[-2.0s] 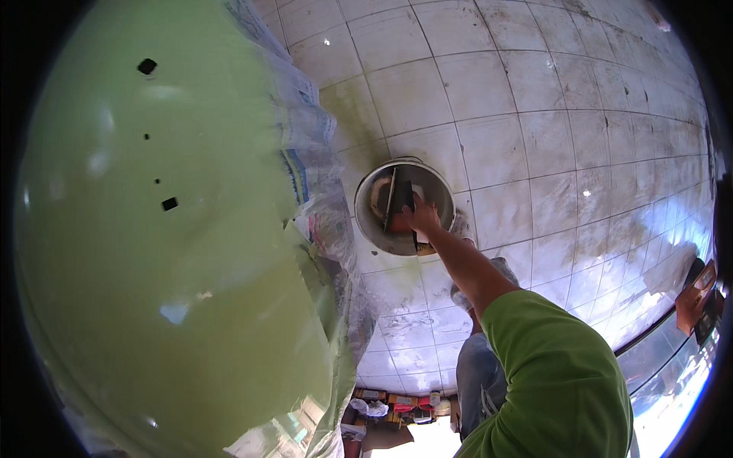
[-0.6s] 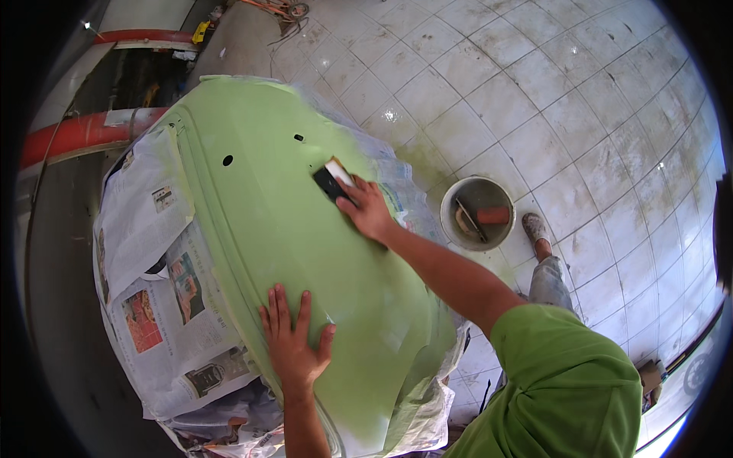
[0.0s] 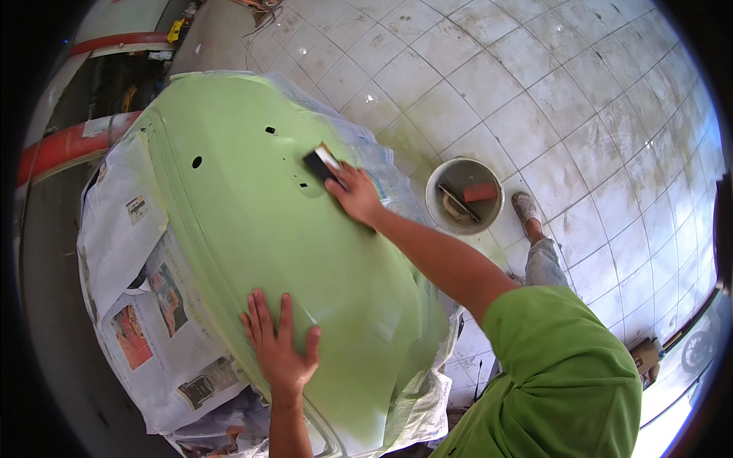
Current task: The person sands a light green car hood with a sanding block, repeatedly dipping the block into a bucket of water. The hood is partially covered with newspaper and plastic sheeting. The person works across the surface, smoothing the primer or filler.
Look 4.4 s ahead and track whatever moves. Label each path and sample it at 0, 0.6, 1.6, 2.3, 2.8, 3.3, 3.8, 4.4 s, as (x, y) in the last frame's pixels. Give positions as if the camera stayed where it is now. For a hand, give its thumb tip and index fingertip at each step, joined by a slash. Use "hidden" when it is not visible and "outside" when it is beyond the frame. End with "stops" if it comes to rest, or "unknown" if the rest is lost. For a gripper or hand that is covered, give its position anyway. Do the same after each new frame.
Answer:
black and white sanding block: (334, 177) (340, 167) (361, 252) (347, 188) (347, 196) (360, 241) (404, 332) (383, 276)
right hand: (327, 183)/(327, 163) (332, 175)/(329, 153) (360, 268)/(349, 244) (341, 201)/(330, 178) (342, 209)/(330, 187) (364, 256)/(351, 235) (405, 350)/(393, 334) (384, 292)/(374, 271)

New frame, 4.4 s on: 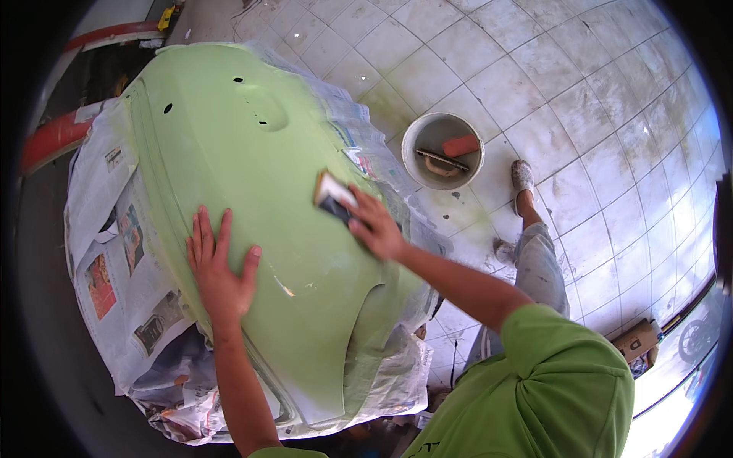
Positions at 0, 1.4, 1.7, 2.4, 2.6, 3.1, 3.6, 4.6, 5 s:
black and white sanding block: (349, 207) (369, 190) (376, 283) (362, 218) (362, 269) (353, 252) (339, 226) (334, 197) (269, 68)
left hand: (252, 248)/(224, 210) (251, 239)/(225, 200) (247, 248)/(222, 211) (249, 238)/(224, 198) (248, 250)/(220, 213) (253, 254)/(222, 215) (259, 260)/(227, 224) (262, 279)/(229, 239) (258, 284)/(225, 241)
right hand: (350, 225)/(340, 201) (357, 210)/(358, 186) (367, 298)/(363, 271) (353, 233)/(349, 208) (354, 276)/(345, 249) (345, 260)/(334, 235) (333, 233)/(320, 208) (329, 207)/(314, 186) (265, 86)/(260, 73)

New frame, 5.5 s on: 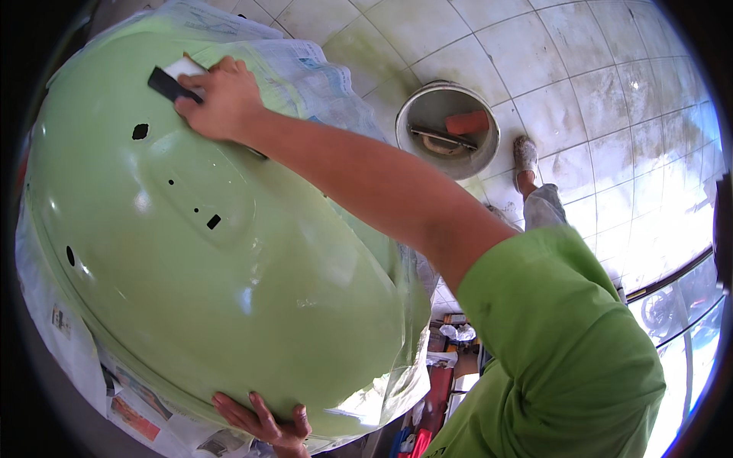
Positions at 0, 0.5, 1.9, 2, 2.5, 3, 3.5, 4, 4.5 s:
black and white sanding block: (200, 96) (229, 145) (197, 112) (283, 216) (191, 104) (419, 204) (634, 213) (573, 167) (621, 173)
left hand: (302, 411)/(250, 391) (307, 411)/(256, 392) (311, 415)/(261, 397) (313, 418)/(264, 401) (306, 418)/(255, 399) (334, 378)/(288, 370) (433, 109)/(443, 106) (229, 354)/(191, 331) (178, 111)/(139, 99)
right hand: (189, 120)/(191, 95) (221, 160)/(219, 130) (191, 133)/(187, 105) (273, 239)/(259, 206) (184, 130)/(178, 106) (431, 228)/(427, 193) (639, 195)/(632, 196) (578, 148)/(568, 155) (621, 154)/(616, 156)

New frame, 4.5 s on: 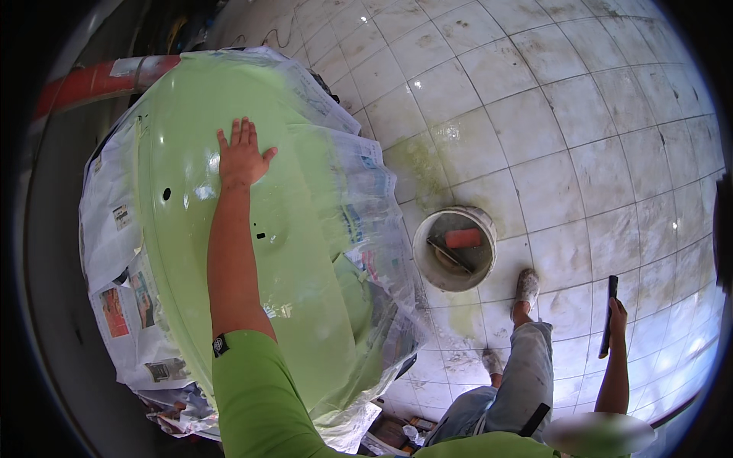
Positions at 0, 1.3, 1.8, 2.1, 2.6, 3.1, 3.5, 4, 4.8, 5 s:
black and white sanding block: (608, 316) (571, 311) (507, 318) (498, 337) (515, 343) (461, 304) (477, 254) (431, 286) (340, 313) (327, 347)
left hand: (274, 151)/(253, 125) (310, 250)/(301, 212) (338, 365)/(339, 332) (333, 391)/(339, 357) (331, 378)/(340, 344) (239, 341)/(215, 306) (221, 379)/(188, 340) (239, 364)/(215, 332) (241, 338)/(223, 315) (239, 338)/(221, 315)
right hand: (612, 298)/(608, 299) (579, 295)/(576, 289) (518, 308)/(515, 297) (510, 326)/(506, 316) (528, 333)/(522, 323) (459, 288)/(461, 284) (474, 236)/(486, 237) (420, 277)/(436, 267) (329, 328)/(341, 307) (321, 351)/(331, 331)

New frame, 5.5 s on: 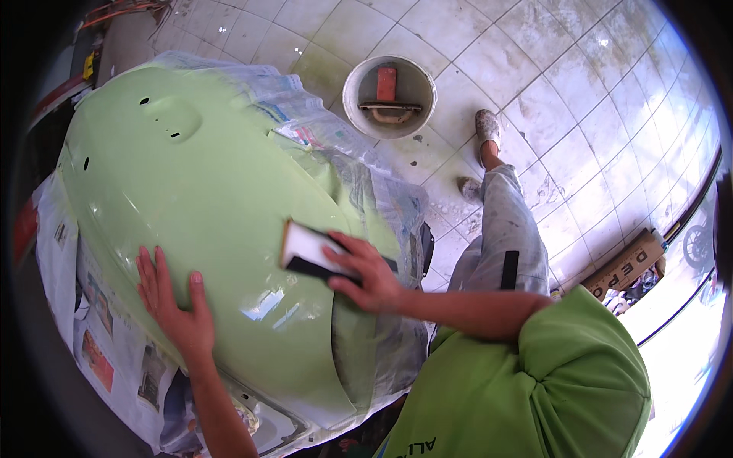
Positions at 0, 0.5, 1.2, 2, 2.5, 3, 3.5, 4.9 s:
black and white sanding block: (330, 256) (305, 240) (286, 250) (211, 150) (255, 181) (258, 259) (237, 226) (242, 267)
left hand: (190, 272)/(155, 245) (187, 273)/(154, 246) (182, 272)/(163, 244) (167, 250)/(144, 227) (168, 252)/(150, 231) (179, 250)/(162, 232) (177, 264)/(158, 239) (172, 257)/(158, 226)
right hand: (323, 269)/(316, 234) (307, 254)/(292, 221) (299, 270)/(272, 242) (184, 157)/(189, 131) (239, 198)/(237, 172) (245, 266)/(231, 237) (224, 238)/(215, 212) (226, 276)/(214, 255)

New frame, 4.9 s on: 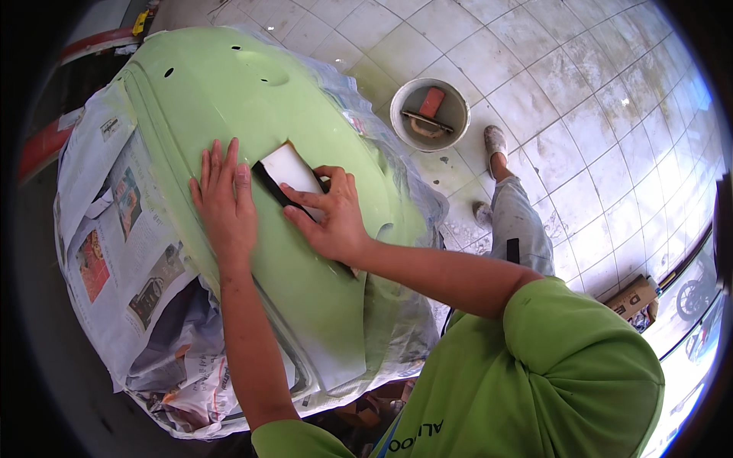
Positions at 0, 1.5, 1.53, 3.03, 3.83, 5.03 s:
black and white sanding block: (302, 197) (347, 212) (349, 192) (368, 222) (291, 64) (257, 35)
left hand: (243, 165)/(234, 140) (260, 176)/(243, 149) (261, 174)/(243, 145) (254, 195)/(233, 161) (273, 194)/(244, 156) (286, 211)/(258, 183)
right hand: (284, 200)/(278, 180) (341, 242)/(335, 225) (341, 212)/(337, 195) (371, 236)/(357, 210) (290, 84)/(280, 67) (252, 37)/(257, 35)

